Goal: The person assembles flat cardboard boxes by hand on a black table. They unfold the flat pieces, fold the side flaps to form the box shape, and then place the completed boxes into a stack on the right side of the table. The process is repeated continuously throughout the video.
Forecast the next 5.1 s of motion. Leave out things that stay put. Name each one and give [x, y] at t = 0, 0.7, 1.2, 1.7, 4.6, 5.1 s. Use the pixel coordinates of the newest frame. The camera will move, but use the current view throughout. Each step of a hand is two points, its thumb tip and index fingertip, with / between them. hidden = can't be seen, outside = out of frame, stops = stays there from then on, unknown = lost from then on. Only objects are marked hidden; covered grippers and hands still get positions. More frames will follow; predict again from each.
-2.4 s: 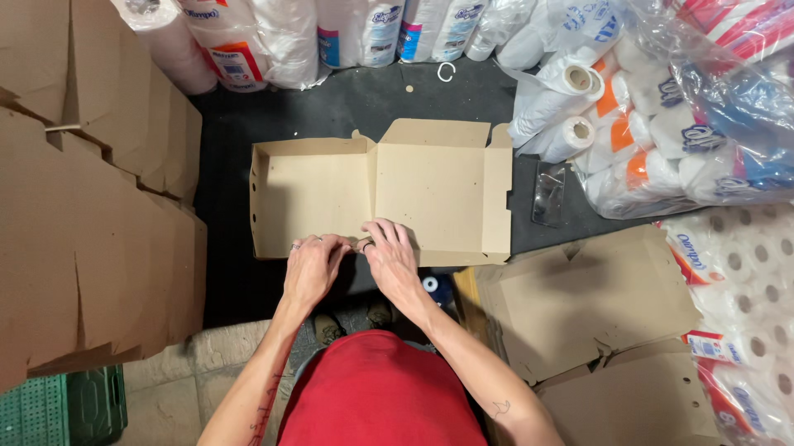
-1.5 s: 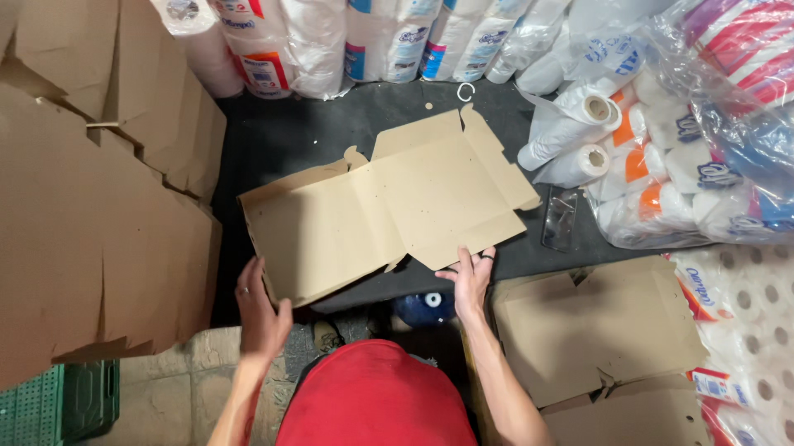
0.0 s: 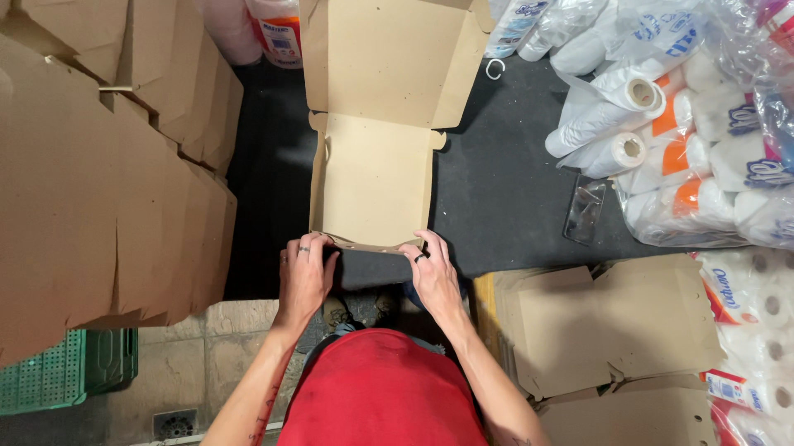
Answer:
brown cardboard box: [378, 130] [386, 144] [398, 193] [521, 272] [612, 341] [612, 341]
brown cardboard box: hidden hidden hidden hidden outside [264, 215]
left hand: [338, 254]/[330, 243] [336, 281]/[343, 262] [456, 333]/[461, 326] [488, 392]/[509, 394] outside [409, 431]/[374, 345]
right hand: [406, 253]/[404, 251] [465, 265]/[465, 262] [393, 338]/[397, 327] [480, 353]/[471, 361] [371, 316]/[373, 316] [353, 360]/[350, 322]

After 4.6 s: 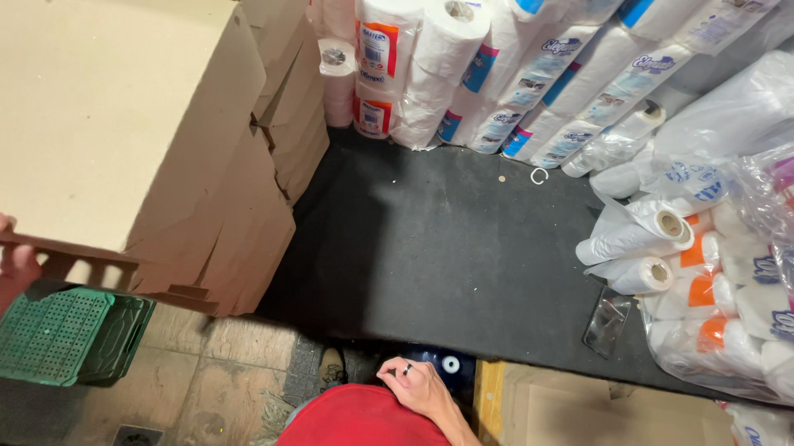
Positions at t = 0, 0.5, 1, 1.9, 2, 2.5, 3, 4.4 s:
brown cardboard box: [105, 130] [348, 246] [440, 283] [423, 284] [420, 274] [413, 266] [432, 265] [463, 266]
left hand: [40, 241]/[48, 245] outside/[428, 367] [461, 336]/[474, 326] [388, 300]/[363, 206] [386, 327]/[336, 238] [368, 292]/[373, 281] [397, 320]/[393, 333] [361, 314]/[360, 294]
right hand: [385, 374]/[386, 374] [371, 403]/[378, 365] [471, 344]/[491, 325] [503, 345]/[525, 334] [506, 341]/[526, 330] [522, 322]/[536, 309] [429, 333]/[437, 331] [479, 320]/[474, 328]

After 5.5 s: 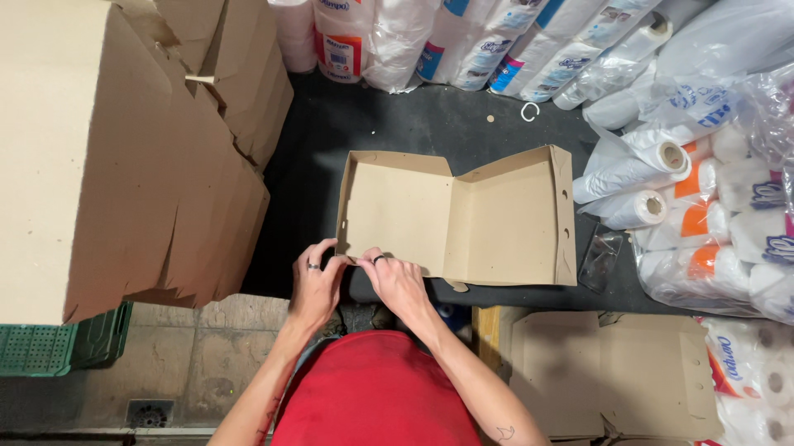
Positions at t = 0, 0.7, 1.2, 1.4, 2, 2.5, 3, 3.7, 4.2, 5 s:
brown cardboard box: [453, 221] [423, 214] [432, 195] [416, 190] [417, 191] [420, 212] [415, 214] [416, 216] [421, 216] [403, 158]
left hand: [342, 266]/[348, 260] [326, 241]/[349, 228] [405, 264]/[398, 248] [415, 268]/[405, 258] [413, 264]/[404, 262] [377, 265]/[368, 261] [374, 261]/[368, 262] [356, 259]/[353, 255] [308, 279]/[281, 242] [391, 322]/[391, 288]
right hand: [364, 264]/[371, 266] [434, 301]/[424, 306] [462, 291]/[463, 277] [454, 301]/[465, 295] [481, 291]/[480, 289] [532, 298]/[532, 293] [395, 266]/[400, 264] [405, 281]/[410, 280] [489, 272]/[486, 278] [442, 231]/[454, 213]

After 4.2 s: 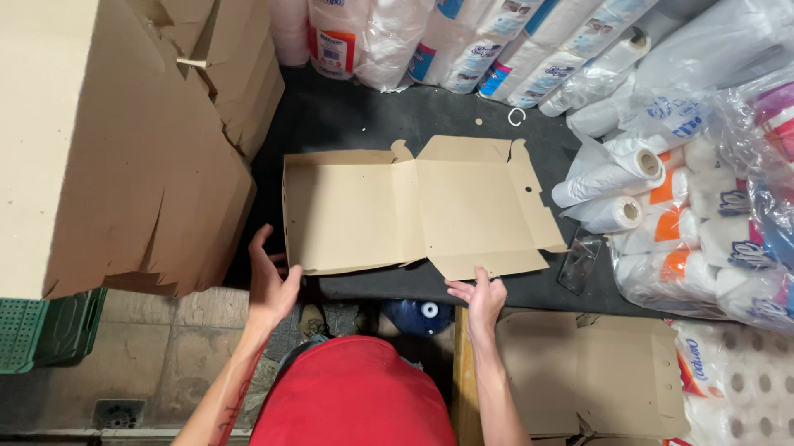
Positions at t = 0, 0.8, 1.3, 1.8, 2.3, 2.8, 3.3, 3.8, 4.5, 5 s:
brown cardboard box: [413, 211] [393, 151] [420, 116] [427, 116] [456, 171] [492, 239] [613, 370] [675, 388] [668, 383] [608, 359]
left hand: [298, 270]/[271, 232] [381, 315]/[381, 280] [332, 274]/[335, 254] [321, 271]/[327, 254] [415, 337]/[413, 334] [459, 404]/[483, 404] [468, 399]/[471, 403] [448, 369]/[451, 372] [395, 314]/[398, 313] unknown
right hand: [477, 269]/[474, 275] [434, 225]/[446, 208] [401, 275]/[404, 273] [424, 286]/[424, 284] [392, 341]/[398, 340] [392, 351]/[390, 351] outside [558, 429]/[566, 444] [536, 409]/[558, 418] [419, 332]/[416, 321]

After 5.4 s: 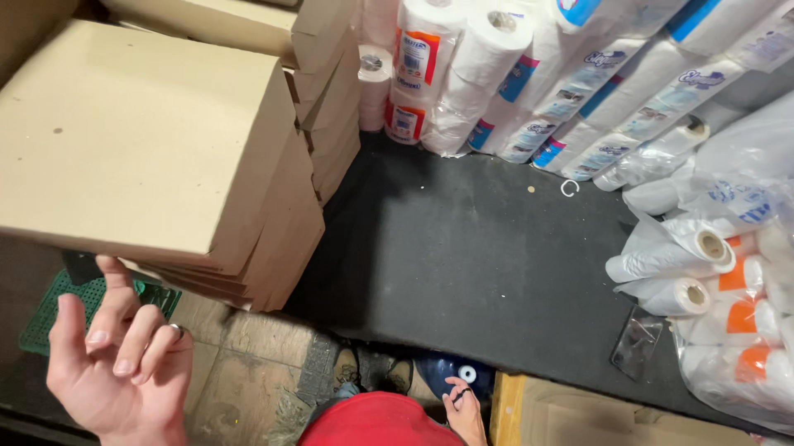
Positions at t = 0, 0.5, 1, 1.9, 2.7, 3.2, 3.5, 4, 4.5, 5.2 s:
brown cardboard box: [136, 142] [122, 170] [423, 256] [462, 285] [444, 260] [454, 265] [452, 268] [455, 267] [496, 273] [498, 288]
left hand: [69, 297]/[107, 263] [81, 291]/[126, 335] [416, 326]/[411, 340] [464, 330]/[458, 332] [418, 306]/[406, 273] [430, 351]/[440, 324] [434, 346]/[444, 329] [419, 321]/[430, 316] [381, 316]/[384, 283] [383, 288]/[391, 282]
right hand: [447, 395]/[448, 395] [434, 396]/[434, 390] [429, 338]/[424, 325] [464, 344]/[482, 347] [536, 341]/[569, 339] [461, 321]/[467, 326] [460, 321]/[466, 329] [491, 338]/[477, 332] [447, 319]/[441, 310] [400, 289]/[405, 294]

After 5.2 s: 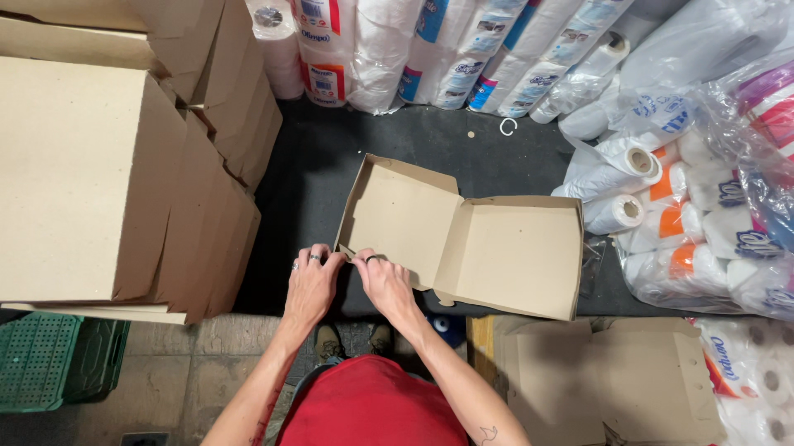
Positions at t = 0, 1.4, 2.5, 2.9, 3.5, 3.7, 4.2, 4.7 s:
brown cardboard box: [453, 242] [419, 213] [406, 222] [403, 226] [404, 225] [405, 227] [405, 230] [406, 196]
left hand: [337, 267]/[344, 259] [418, 293]/[410, 276] [370, 273]/[368, 266] [364, 272]/[356, 271] [363, 271]/[358, 273] [362, 274]/[358, 277] [287, 274]/[270, 248] [379, 344]/[373, 313]
right hand: [356, 264]/[362, 268] [449, 320]/[452, 310] [514, 314]/[514, 306] [383, 275]/[389, 270] [375, 275]/[379, 276] [385, 280]/[389, 281] [462, 287]/[457, 294] [480, 212]/[497, 204]

